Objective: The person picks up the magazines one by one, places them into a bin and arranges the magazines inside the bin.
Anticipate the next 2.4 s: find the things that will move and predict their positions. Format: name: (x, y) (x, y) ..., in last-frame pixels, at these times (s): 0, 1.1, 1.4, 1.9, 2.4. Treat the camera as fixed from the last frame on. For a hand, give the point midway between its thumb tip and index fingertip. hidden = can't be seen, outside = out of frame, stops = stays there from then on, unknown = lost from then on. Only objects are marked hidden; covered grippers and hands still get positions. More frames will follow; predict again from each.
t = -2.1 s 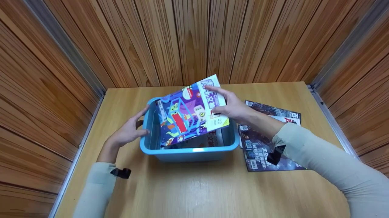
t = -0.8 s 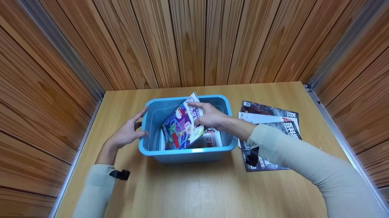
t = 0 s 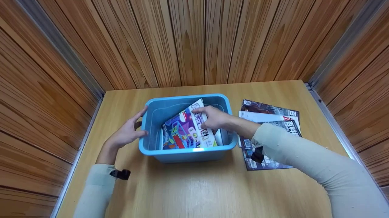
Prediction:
right hand: (198, 119) (206, 116) (208, 112) (208, 109) (206, 102)

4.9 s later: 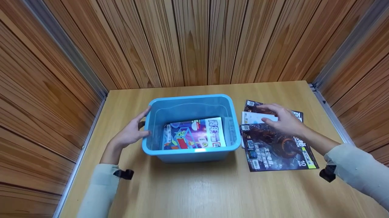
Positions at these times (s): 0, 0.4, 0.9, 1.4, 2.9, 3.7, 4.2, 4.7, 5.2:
right hand: (262, 114) (271, 113) (284, 114) (293, 113) (291, 129) (292, 129) (293, 128) (297, 123) (295, 122)

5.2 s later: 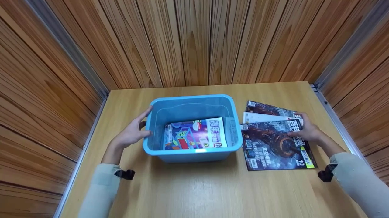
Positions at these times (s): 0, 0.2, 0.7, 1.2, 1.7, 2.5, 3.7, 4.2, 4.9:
dark sci-fi cover magazine: (277, 144) (276, 144) (276, 143) (279, 144) (277, 142) (274, 138) (278, 130) (282, 118) (288, 104)
right hand: (296, 123) (295, 130) (295, 132) (295, 130) (294, 125) (291, 124) (297, 118) (307, 107) (315, 96)

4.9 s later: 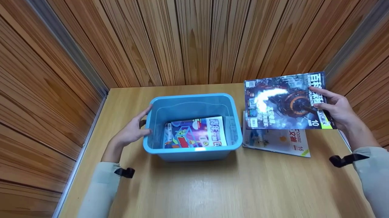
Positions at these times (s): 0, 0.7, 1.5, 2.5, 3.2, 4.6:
dark sci-fi cover magazine: (288, 103) (284, 94) (284, 94) (285, 93) (284, 94) (258, 101)
left hand: (155, 118) (155, 117) (174, 106) (196, 93) (213, 92) (213, 91)
right hand: (315, 95) (313, 88) (313, 89) (311, 89) (310, 90) (281, 95)

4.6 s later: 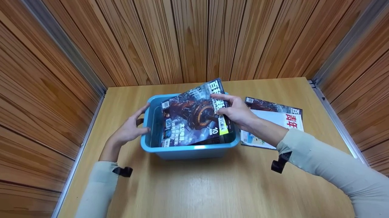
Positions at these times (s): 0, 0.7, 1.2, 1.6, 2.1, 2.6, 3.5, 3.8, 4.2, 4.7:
dark sci-fi cover magazine: (194, 116) (190, 119) (191, 121) (189, 122) (189, 123) (191, 124) (194, 128) stops
right hand: (217, 103) (211, 108) (210, 110) (204, 113) (203, 114) (206, 118) (216, 113) (214, 109) (220, 104) (232, 100)

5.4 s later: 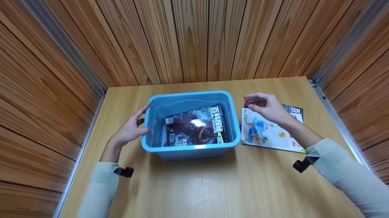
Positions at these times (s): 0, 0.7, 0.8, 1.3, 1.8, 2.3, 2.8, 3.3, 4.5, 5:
right hand: (249, 103) (266, 109) (267, 110) (276, 118) (284, 121) (290, 116) (294, 120) (293, 125) (294, 122) (299, 115)

